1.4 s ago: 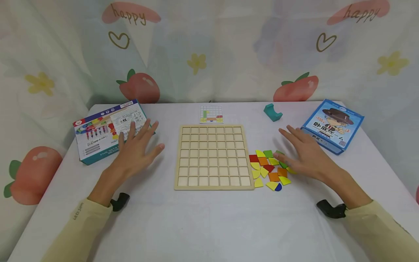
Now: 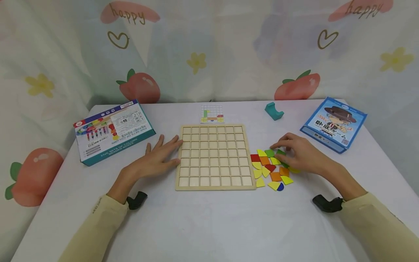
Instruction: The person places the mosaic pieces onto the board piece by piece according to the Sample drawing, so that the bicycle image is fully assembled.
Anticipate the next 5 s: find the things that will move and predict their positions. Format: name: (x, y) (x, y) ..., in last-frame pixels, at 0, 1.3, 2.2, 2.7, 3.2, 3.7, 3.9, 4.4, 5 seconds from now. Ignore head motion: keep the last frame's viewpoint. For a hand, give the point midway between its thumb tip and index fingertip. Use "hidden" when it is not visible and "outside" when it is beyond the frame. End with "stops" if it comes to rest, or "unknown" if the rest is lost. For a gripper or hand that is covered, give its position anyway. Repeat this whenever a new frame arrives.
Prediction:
green square tile: (270, 153) (270, 152) (259, 148) (247, 146) (237, 146) (227, 145) (224, 145) (216, 145) (207, 145)
right hand: (279, 155) (279, 155) (269, 152) (258, 150) (248, 148) (238, 147) (235, 147) (227, 147) (217, 146)

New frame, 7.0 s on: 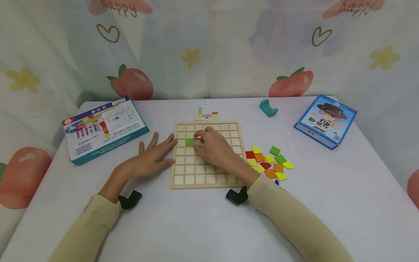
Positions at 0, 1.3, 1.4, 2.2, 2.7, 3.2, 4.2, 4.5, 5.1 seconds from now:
green square tile: (275, 151) (275, 151) (275, 151) (275, 151) (274, 150) (272, 148) (273, 148) (273, 147) (263, 145)
right hand: (202, 141) (261, 146) (266, 147) (283, 152) (283, 154) (281, 151) (283, 151) (282, 151) (272, 149)

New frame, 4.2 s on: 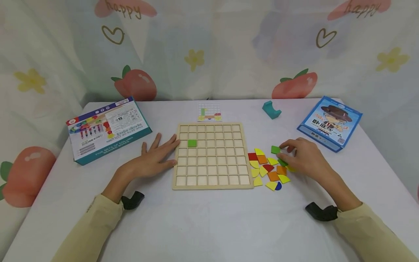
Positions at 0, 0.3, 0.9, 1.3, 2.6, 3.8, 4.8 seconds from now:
green square tile: (276, 150) (276, 149) (266, 147) (252, 148) (224, 150) (199, 152) (192, 151)
right hand: (286, 153) (285, 153) (275, 151) (263, 150) (235, 151) (209, 154) (202, 153)

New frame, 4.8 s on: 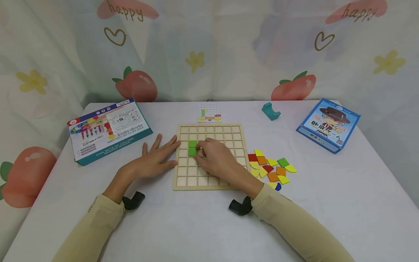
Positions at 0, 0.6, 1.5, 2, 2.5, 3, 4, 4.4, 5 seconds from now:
right hand: (202, 153) (202, 153) (220, 151) (243, 149) (263, 147) (276, 157) (276, 164) stops

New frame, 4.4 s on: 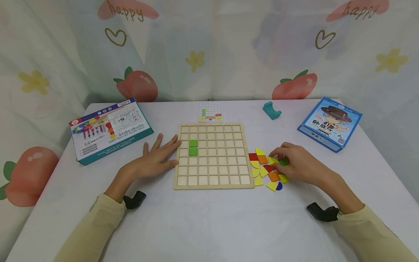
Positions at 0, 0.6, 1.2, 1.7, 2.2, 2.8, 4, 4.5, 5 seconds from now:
yellow quarter-circle tile: (272, 160) (272, 158) (256, 154) (240, 153) (229, 151) (214, 146) (203, 143) stops
right hand: (277, 163) (276, 160) (262, 157) (247, 155) (235, 153) (221, 149) (209, 144) stops

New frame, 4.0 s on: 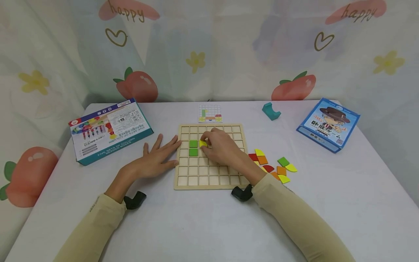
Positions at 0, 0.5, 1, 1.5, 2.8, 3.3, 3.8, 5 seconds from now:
right hand: (209, 145) (208, 145) (208, 146) (216, 145) (265, 154) (283, 158) (287, 162) (284, 160)

